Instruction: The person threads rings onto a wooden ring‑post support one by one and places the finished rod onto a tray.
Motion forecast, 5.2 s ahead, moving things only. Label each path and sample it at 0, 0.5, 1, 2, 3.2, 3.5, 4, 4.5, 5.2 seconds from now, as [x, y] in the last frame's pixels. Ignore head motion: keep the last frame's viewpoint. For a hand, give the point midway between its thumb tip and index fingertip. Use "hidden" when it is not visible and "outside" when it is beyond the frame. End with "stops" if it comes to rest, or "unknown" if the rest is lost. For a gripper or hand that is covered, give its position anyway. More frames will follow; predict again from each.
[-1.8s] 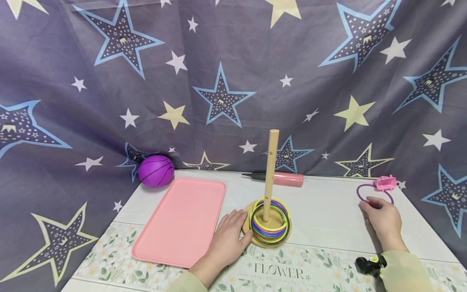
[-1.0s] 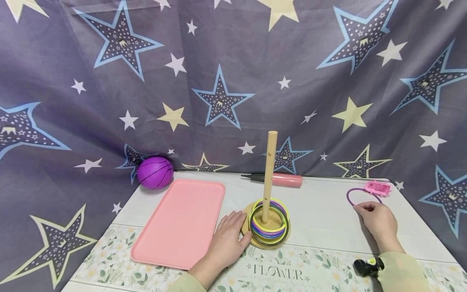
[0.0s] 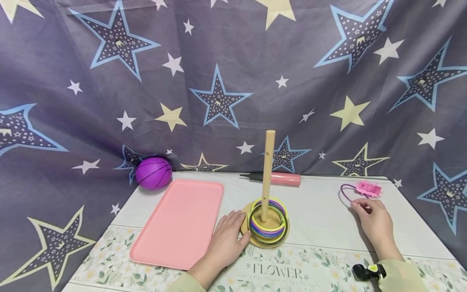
purple plastic ring: [355, 196] [350, 191] [342, 188] [325, 169] [307, 150] [295, 146] [279, 146] [272, 153] [272, 170]
small pink plastic toy: [369, 190] [353, 194] [342, 193] [338, 195] stops
right hand: [347, 204] [352, 193] [351, 186] [339, 167] [322, 145] [311, 140] [297, 139] [288, 146] [286, 164]

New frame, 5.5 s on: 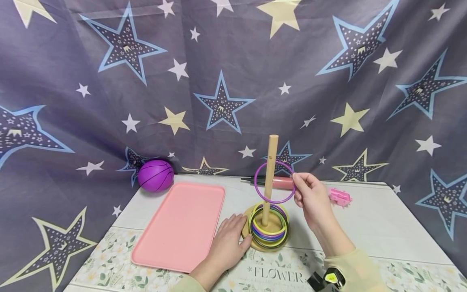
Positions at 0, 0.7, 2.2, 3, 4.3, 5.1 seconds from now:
purple plastic ring: [275, 182] [274, 203] [273, 223] [269, 228] stops
right hand: [287, 176] [284, 195] [281, 209] [281, 205] [272, 186] [267, 186]

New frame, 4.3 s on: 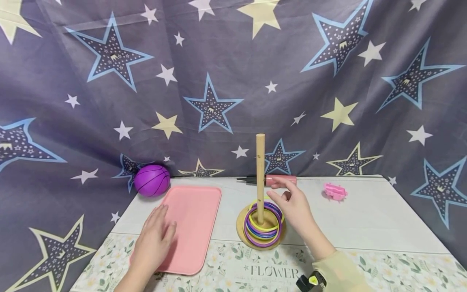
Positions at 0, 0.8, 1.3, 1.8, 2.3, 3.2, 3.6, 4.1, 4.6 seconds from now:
purple plastic ring: [262, 226] [262, 226] [262, 226] [262, 226] [245, 219] [206, 213] [196, 213] [189, 215] [187, 214]
wooden ring post with stacked colored rings: [260, 211] [260, 211] [260, 211] [260, 211] [245, 203] [205, 199] [196, 199] [188, 202] [185, 202]
left hand: [167, 212] [140, 221] [144, 226] stops
right hand: [264, 184] [259, 185] [253, 191] [250, 192] [236, 182] [194, 175] [185, 176] [177, 180] [172, 181]

